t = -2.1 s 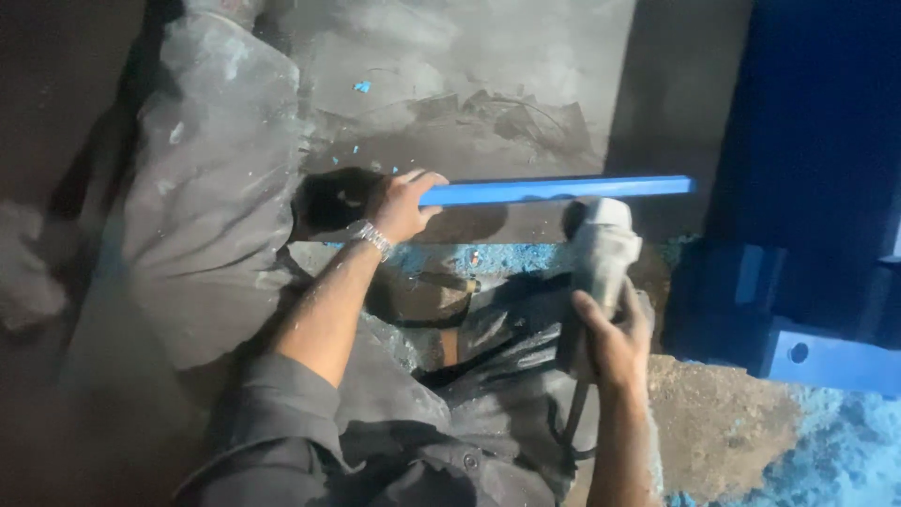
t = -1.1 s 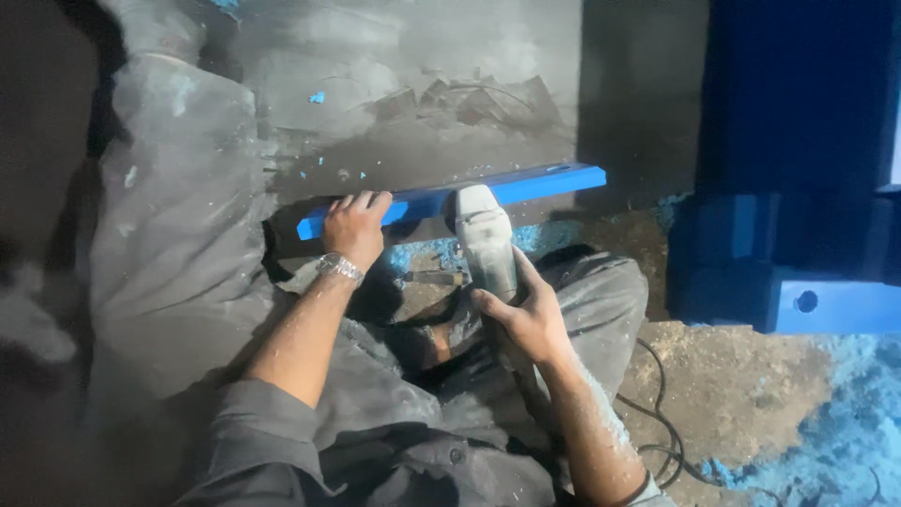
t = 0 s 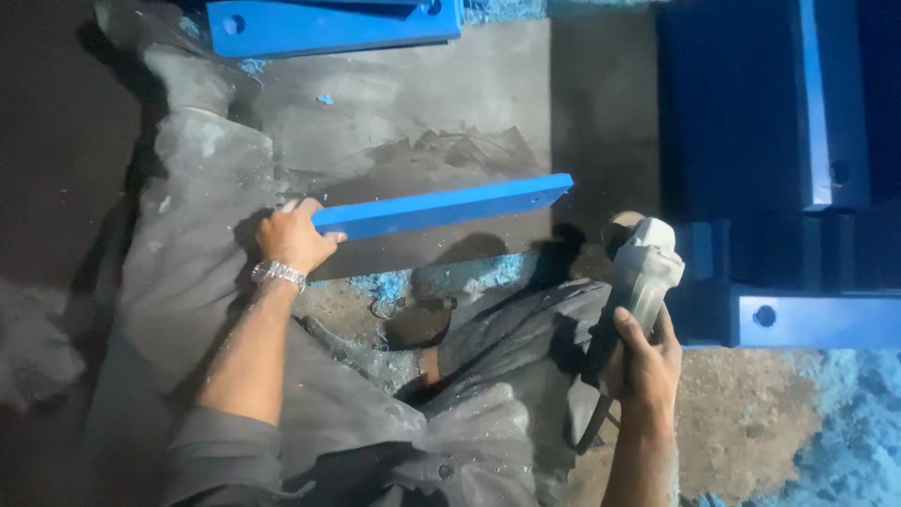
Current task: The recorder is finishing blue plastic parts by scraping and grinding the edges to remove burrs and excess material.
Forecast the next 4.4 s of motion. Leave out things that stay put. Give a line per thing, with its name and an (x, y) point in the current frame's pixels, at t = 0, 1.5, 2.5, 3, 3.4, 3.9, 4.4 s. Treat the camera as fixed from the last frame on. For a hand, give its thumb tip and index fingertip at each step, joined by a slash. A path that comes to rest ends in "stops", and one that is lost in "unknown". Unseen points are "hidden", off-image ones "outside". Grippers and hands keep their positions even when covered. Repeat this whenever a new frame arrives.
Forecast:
blue plastic bar with two holes: (434, 208) (487, 194) (489, 199) (498, 202) (499, 209) (524, 127) (443, 216)
angle grinder: (636, 296) (630, 333) (651, 358) (549, 393) (656, 378) (692, 377) (679, 339)
left hand: (340, 237)/(320, 218) (510, 237)/(517, 204) (505, 267)/(514, 220) (522, 271)/(522, 243) (522, 277)/(525, 243) (478, 145)/(470, 117) (486, 211)/(498, 189)
right hand: (620, 312)/(640, 289) (589, 395)/(637, 332) (615, 432)/(650, 368) (541, 478)/(576, 386) (623, 449)/(662, 383) (666, 416)/(683, 379) (648, 372)/(653, 347)

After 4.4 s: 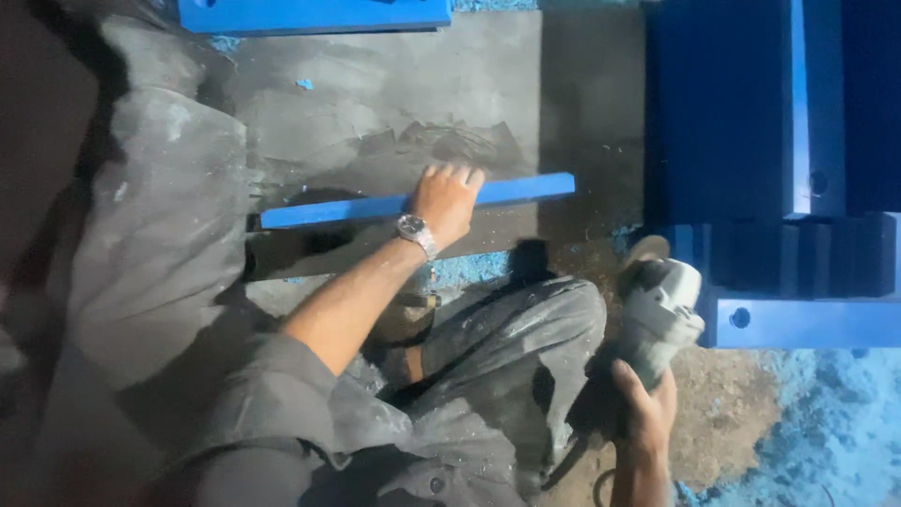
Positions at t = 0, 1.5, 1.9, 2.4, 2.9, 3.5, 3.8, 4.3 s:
blue plastic bar with two holes: (418, 201) (407, 206) (407, 207) (405, 207) (408, 206) (426, 206) (473, 206) (481, 203)
angle grinder: (648, 335) (582, 244) (574, 244) (551, 243) (530, 239) (582, 253) (563, 253) (530, 245)
left hand: (463, 199)/(476, 176) (401, 221)/(393, 202) (400, 222)/(395, 202) (398, 223)/(394, 203) (397, 219)/(392, 203) (331, 229)/(326, 208) (385, 232)/(377, 209) (384, 229)/(376, 208)
right hand: (617, 367)/(621, 341) (559, 259)/(579, 240) (554, 259)/(574, 241) (533, 265)/(556, 239) (515, 267)/(538, 238) (561, 266)/(577, 252) (541, 271)/(561, 252) (513, 268)/(539, 238)

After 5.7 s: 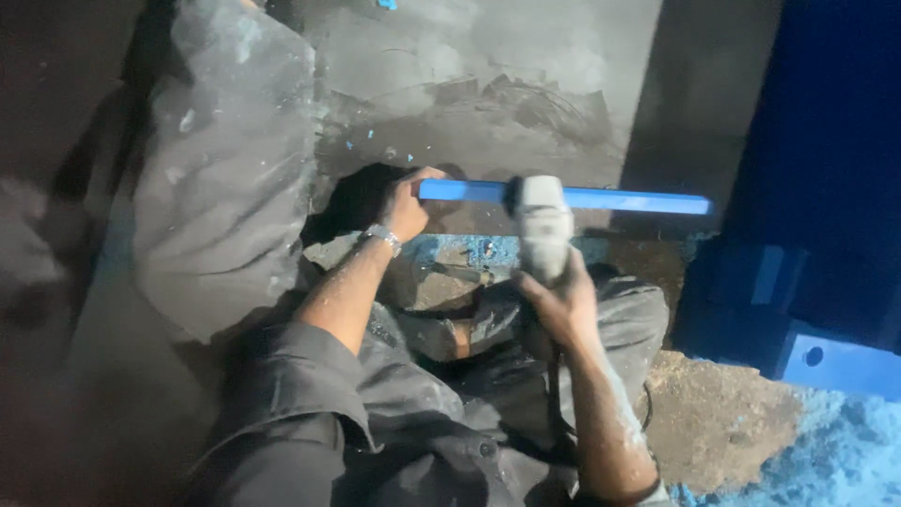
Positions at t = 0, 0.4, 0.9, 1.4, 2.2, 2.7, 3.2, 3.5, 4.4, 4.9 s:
blue plastic bar with two holes: (563, 197) (568, 199) (568, 198) (565, 196) (562, 196) (550, 191) (507, 193) (499, 193) (484, 196) (478, 148)
angle grinder: (543, 246) (483, 242) (513, 249) (503, 252) (527, 258) (635, 278) (529, 275) (508, 264) (683, 281) (658, 307)
left hand: (434, 198)/(442, 181) (431, 202)/(442, 177) (447, 204)/(440, 178) (443, 201)/(444, 180) (439, 195)/(441, 183) (453, 209)/(459, 176) (398, 194)/(410, 174) (412, 186)/(423, 184) (401, 203)/(399, 182) (373, 156)/(341, 110)
right hand: (513, 279)/(546, 241) (465, 278)/(499, 238) (486, 282)/(518, 247) (478, 288)/(503, 255) (509, 285)/(523, 257) (618, 288)/(625, 272) (514, 309)/(537, 266) (496, 300)/(520, 255) (667, 281)/(666, 271) (645, 322)/(649, 301)

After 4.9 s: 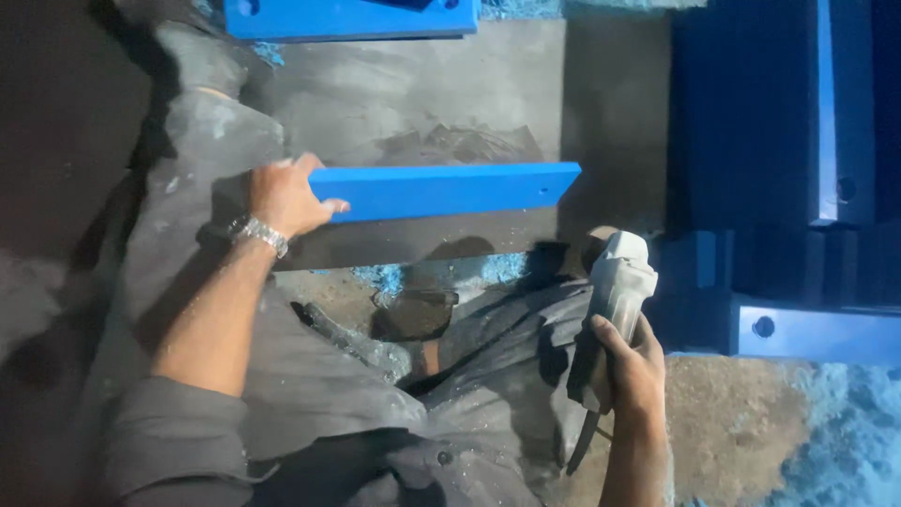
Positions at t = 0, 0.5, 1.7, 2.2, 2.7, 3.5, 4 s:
blue plastic bar with two holes: (436, 192) (444, 158) (417, 191) (406, 187) (418, 192) (411, 193) (417, 188)
angle grinder: (614, 307) (607, 325) (566, 320) (519, 325) (589, 337) (525, 338) (503, 338)
left hand: (347, 209)/(318, 176) (435, 177)/(431, 135) (423, 253)/(447, 204) (443, 243)/(451, 199) (435, 262)/(455, 205) (449, 264)/(460, 206) (452, 258)/(465, 204)
right hand: (601, 321)/(608, 305) (584, 350)/(599, 321) (523, 380)/(558, 327) (495, 392)/(531, 323) (541, 387)/(574, 340) (491, 394)/(528, 338) (473, 401)/(510, 333)

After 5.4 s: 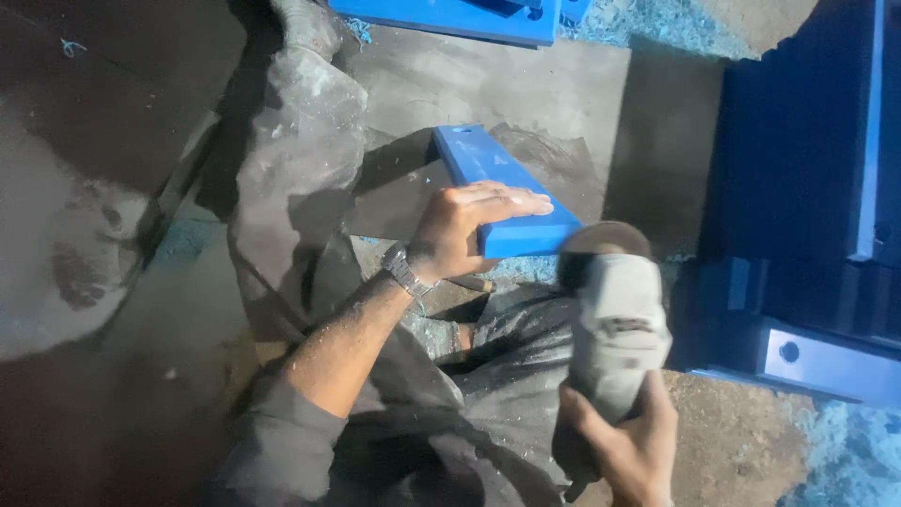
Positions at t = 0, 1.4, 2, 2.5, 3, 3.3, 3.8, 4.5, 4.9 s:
blue plastic bar with two holes: (500, 187) (515, 199) (526, 215) (509, 169) (490, 175) (487, 169) (470, 187) (458, 211) (470, 217)
angle grinder: (615, 345) (543, 375) (708, 392) (757, 403) (737, 328) (699, 236) (667, 208) (654, 210) (658, 208)
left hand: (513, 244)/(544, 204) (542, 272)/(551, 226) (539, 262)/(539, 261) (553, 244)/(563, 237) (538, 259)/(548, 254) (500, 233)/(533, 217) (484, 238)/(513, 191) (493, 249)/(497, 191) (469, 246)/(476, 189)
right hand: (565, 396)/(601, 354) (519, 441)/(548, 366) (673, 414)/(685, 391) (742, 442)/(726, 399) (750, 385)/(720, 324) (679, 278)/(721, 229) (649, 257)/(681, 206) (632, 245)/(651, 214) (492, 304)/(492, 276)

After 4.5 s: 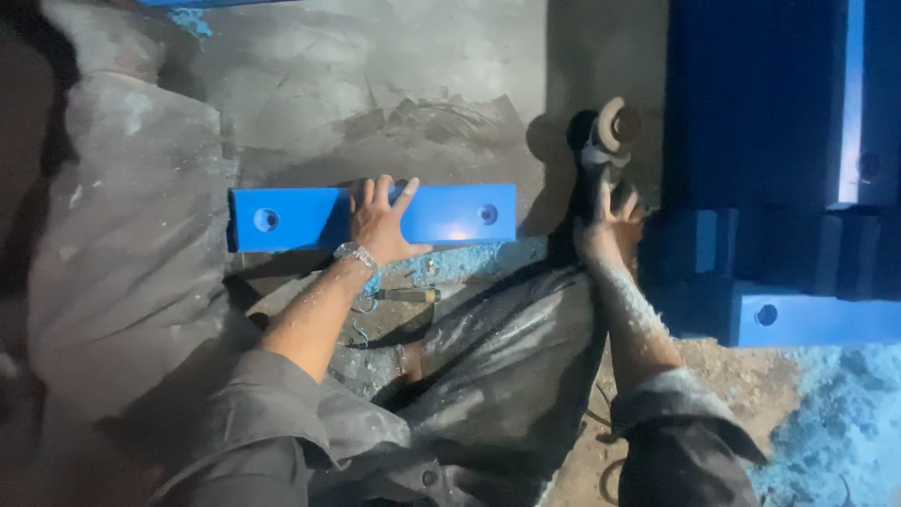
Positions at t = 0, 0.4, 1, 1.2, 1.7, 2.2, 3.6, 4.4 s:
blue plastic bar with two holes: (373, 217) (389, 222) (379, 228) (382, 223) (375, 226) (382, 222) (385, 225) (420, 221)
small hand scraper: (405, 294) (405, 294) (402, 301) (402, 300) (516, 221) (507, 196) (515, 204) (470, 248)
left hand: (424, 252)/(416, 182) (396, 255)/(388, 187) (394, 259)/(390, 190) (396, 258)/(391, 190) (411, 257)/(399, 187) (389, 241)/(402, 186) (389, 233)/(408, 191) (380, 269)/(375, 194)
right hand: (584, 213)/(603, 175) (435, 314)/(430, 282) (416, 312)/(411, 284) (411, 314)/(408, 286) (512, 226)/(516, 213) (507, 208)/(512, 191) (508, 206)/(530, 207) (467, 258)/(470, 243)

